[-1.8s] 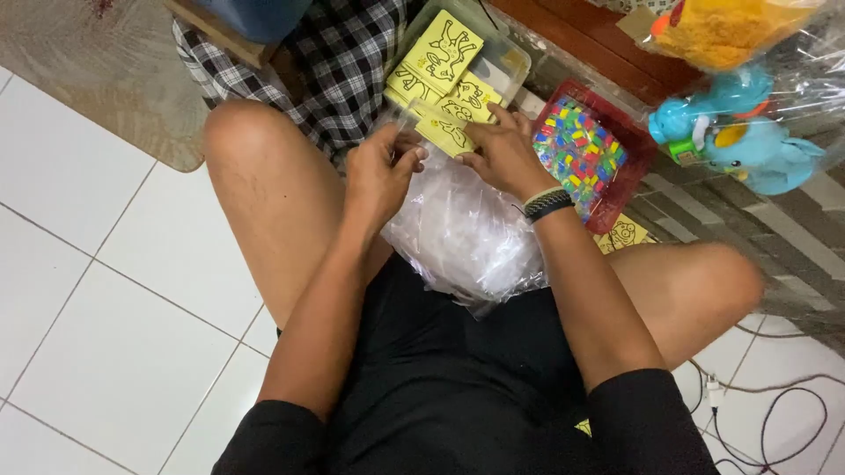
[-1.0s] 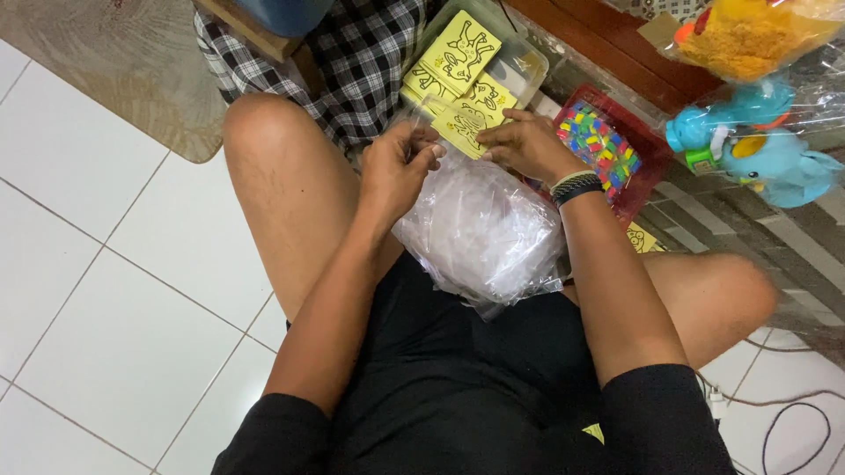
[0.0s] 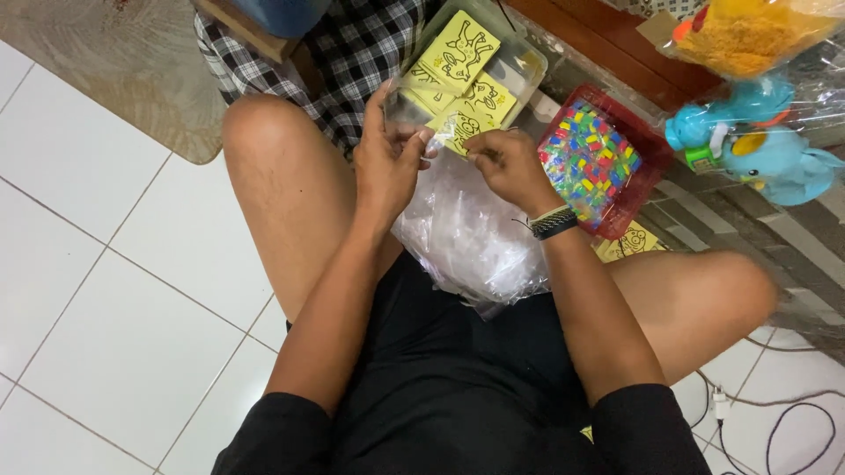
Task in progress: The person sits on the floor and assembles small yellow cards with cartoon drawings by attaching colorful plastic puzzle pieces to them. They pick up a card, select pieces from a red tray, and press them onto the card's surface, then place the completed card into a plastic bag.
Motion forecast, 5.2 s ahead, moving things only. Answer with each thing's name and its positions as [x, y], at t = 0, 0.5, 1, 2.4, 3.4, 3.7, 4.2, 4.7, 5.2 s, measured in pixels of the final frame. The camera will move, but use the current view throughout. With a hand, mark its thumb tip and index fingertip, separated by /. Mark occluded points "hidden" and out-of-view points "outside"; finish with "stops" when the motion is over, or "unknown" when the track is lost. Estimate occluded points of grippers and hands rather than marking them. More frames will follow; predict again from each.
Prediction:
yellow fish card: [461, 129] [525, 127] [552, 155] [573, 137] [540, 166] [508, 183] [481, 195] [475, 206] [482, 179]
small clear plastic sleeve: [425, 116] [436, 125] [450, 135] [473, 161] [481, 184] [487, 192] [487, 193] [485, 196] [485, 176]
left hand: [426, 137]/[387, 84] [434, 143]/[428, 115] [449, 155]/[427, 95] [481, 190]/[477, 144] [491, 192]/[492, 168] [493, 198]/[496, 175] [493, 196]/[495, 177] [490, 191]/[492, 170] [481, 188]/[478, 172]
right hand: [477, 159]/[469, 152] [546, 146]/[564, 142] [592, 151]/[596, 151] [599, 148]/[600, 153] [571, 161]/[576, 167] [546, 170]/[542, 175] [514, 183]/[513, 172] [512, 184]/[520, 166] [577, 152]/[586, 139]

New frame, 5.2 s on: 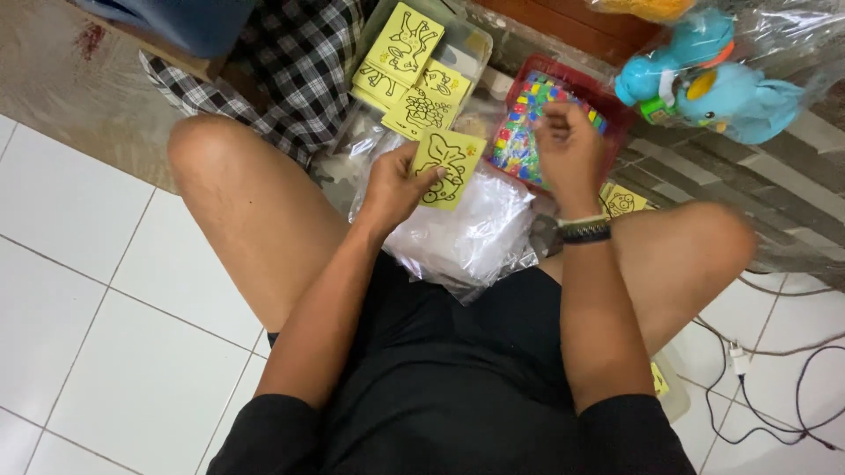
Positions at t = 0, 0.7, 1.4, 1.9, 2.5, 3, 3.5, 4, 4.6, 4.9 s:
yellow fish card: [446, 169] [439, 168] [446, 168] [459, 176] [459, 180] [455, 188] [428, 148] [428, 153] stops
small clear plastic sleeve: [448, 165] [440, 163] [447, 164] [461, 172] [463, 174] [459, 181] [431, 144] [431, 146] stops
small packet of colorful pieces: hidden [566, 150] [585, 124] [546, 145] [526, 170] [524, 170] [440, 136] [442, 146] stops
left hand: [446, 177]/[441, 163] [437, 175]/[431, 165] [438, 175]/[437, 160] [447, 186]/[446, 167] [445, 189]/[454, 171] [455, 188]/[459, 173] [423, 150]/[419, 137] stops
right hand: [537, 125]/[543, 110] [565, 153]/[560, 147] [587, 123]/[581, 90] [517, 137]/[517, 127] [495, 170]/[488, 159] [488, 168]/[485, 151] [527, 120]/[519, 111] [481, 156]/[483, 142] [476, 144]/[478, 143] [490, 131]/[492, 129]

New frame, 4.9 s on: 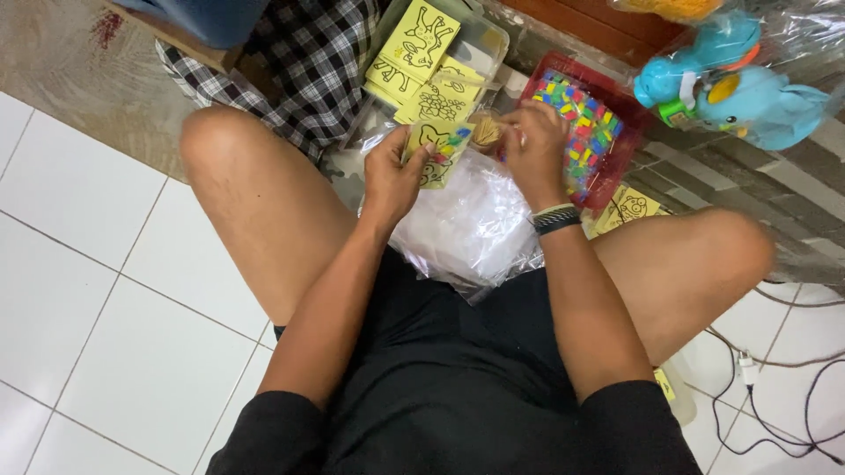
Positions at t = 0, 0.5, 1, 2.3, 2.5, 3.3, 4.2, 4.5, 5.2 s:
yellow fish card: [440, 152] [452, 162] [429, 144] [435, 148] [436, 149] [451, 171] [452, 171] [461, 180] [458, 176]
small clear plastic sleeve: [444, 145] [456, 156] [433, 138] [439, 142] [440, 144] [458, 162] stops
small packet of colorful pieces: [450, 142] [460, 159] [442, 138] [448, 142] [450, 144] [458, 175] [454, 182] [456, 196] [453, 203]
thin wooden stick: [507, 124] [519, 120] [499, 123] [500, 126] [529, 104] [485, 144] hidden hidden hidden
left hand: [431, 150]/[431, 137] [443, 164]/[447, 148] [421, 147]/[418, 130] [428, 148]/[427, 134] [427, 149]/[427, 134] [443, 171]/[447, 159] [451, 169]/[449, 153] [445, 161]/[446, 149] [439, 159]/[431, 133]
right hand: [498, 126]/[501, 125] [542, 113]/[548, 122] [490, 115]/[490, 119] [495, 131]/[496, 131] [553, 100]/[547, 103] [489, 136]/[491, 140] [488, 142]/[486, 145] [483, 142]/[479, 148] [494, 131]/[492, 140]

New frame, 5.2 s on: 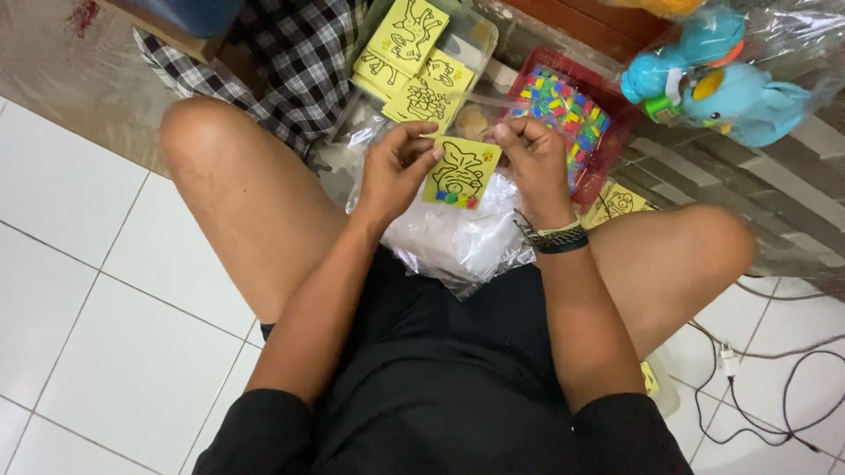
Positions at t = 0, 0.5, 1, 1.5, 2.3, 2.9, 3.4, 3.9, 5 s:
yellow fish card: [461, 172] [444, 169] [451, 172] [452, 169] [477, 156] [804, 391] [638, 437] hidden hidden
small clear plastic sleeve: [463, 161] [446, 165] [451, 171] [452, 169] [477, 156] [803, 391] [638, 437] hidden hidden
small packet of colorful pieces: [454, 199] [445, 200] [451, 197] [450, 187] [484, 187] [806, 398] hidden hidden hidden
left hand: [441, 154]/[434, 127] [422, 143]/[416, 135] [436, 157]/[442, 135] [437, 155]/[434, 150] [444, 148]/[435, 149] [448, 143]/[445, 145] [454, 173]/[454, 179] [461, 180]/[455, 173] [432, 197]/[434, 174]
right hand: [498, 126]/[495, 136] [465, 149]/[465, 137] [477, 151]/[478, 132] [479, 152]/[483, 144] [500, 145]/[510, 143] [808, 418]/[838, 428] [616, 413]/[614, 413] [633, 388]/[627, 387] [476, 212]/[474, 197]

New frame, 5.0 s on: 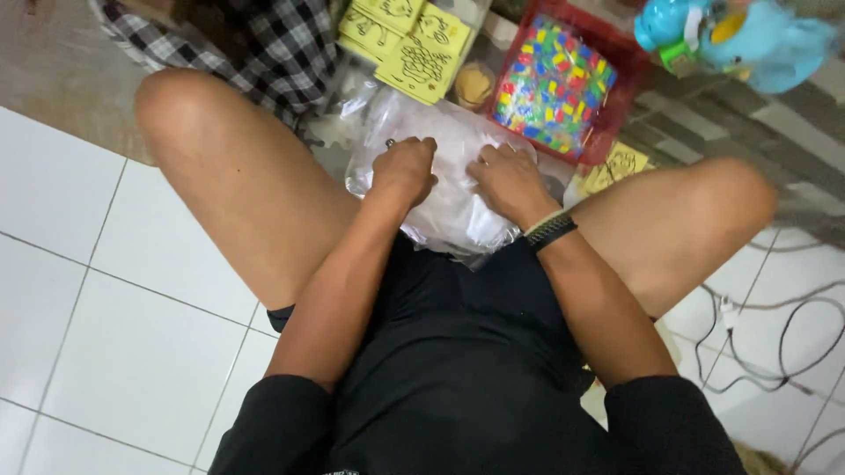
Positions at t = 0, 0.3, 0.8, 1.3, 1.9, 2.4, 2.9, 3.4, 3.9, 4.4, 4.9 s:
small clear plastic sleeve: [453, 165] [461, 170] [469, 134] [462, 130] [475, 133] [477, 147] [486, 145] [497, 136] [477, 138] [462, 135] [337, 50]
left hand: [429, 179]/[429, 153] [425, 176]/[434, 150] [465, 178]/[448, 99] [437, 100]/[444, 96] [464, 135]/[467, 121] [470, 149]/[471, 148] [478, 168]/[471, 164] [500, 181]/[492, 121] [474, 159]/[484, 117] [445, 149]/[454, 140] [332, 84]/[330, 69]
right hand: [477, 191]/[473, 175] [482, 173]/[474, 169] [496, 133]/[495, 143] [471, 160]/[467, 174] [480, 145]/[485, 147] [474, 160]/[481, 126] [489, 155]/[502, 108] [509, 130]/[523, 136] [479, 157]/[487, 125] [491, 144]/[494, 133] [435, 105]/[427, 90]

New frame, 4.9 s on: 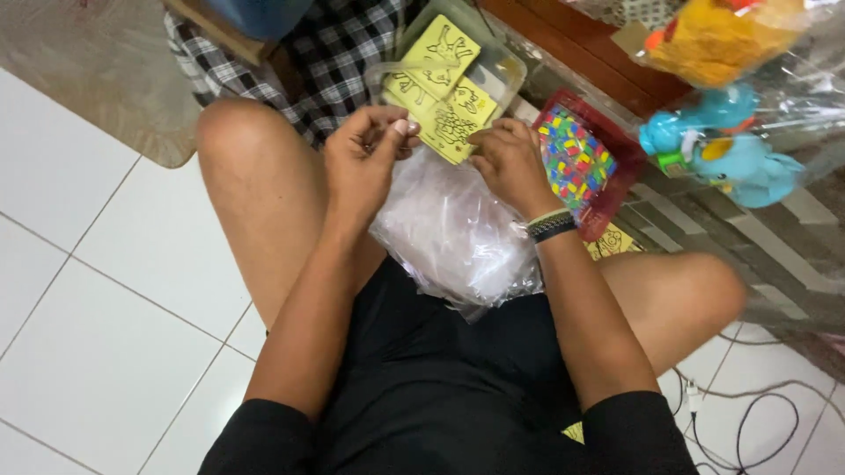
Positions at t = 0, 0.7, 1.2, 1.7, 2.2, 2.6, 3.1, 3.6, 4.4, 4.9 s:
small clear plastic sleeve: [412, 99] [409, 96] [419, 97] [419, 96] [420, 96] [433, 100] [423, 106] [467, 161] [491, 185] [489, 202]
yellow flower card: [450, 129] [450, 129] [450, 129] [450, 129] [450, 129] [465, 128] [507, 127] [582, 159] [546, 169] [514, 193]
left hand: [400, 124]/[402, 112] [404, 126]/[408, 117] [408, 127]/[412, 118] [407, 126]/[413, 118] [408, 126]/[412, 117] [415, 127]/[421, 118] [416, 135]/[420, 127] [473, 172]/[473, 165] [492, 200]/[497, 188] [487, 204]/[495, 193]
right hand: [471, 160]/[467, 146] [464, 153]/[462, 146] [474, 157]/[466, 150] [473, 161]/[464, 135] [453, 137]/[465, 129] [485, 142]/[484, 146] [527, 141]/[522, 133] [681, 164]/[636, 145] [593, 161]/[605, 144] [545, 175]/[551, 154]

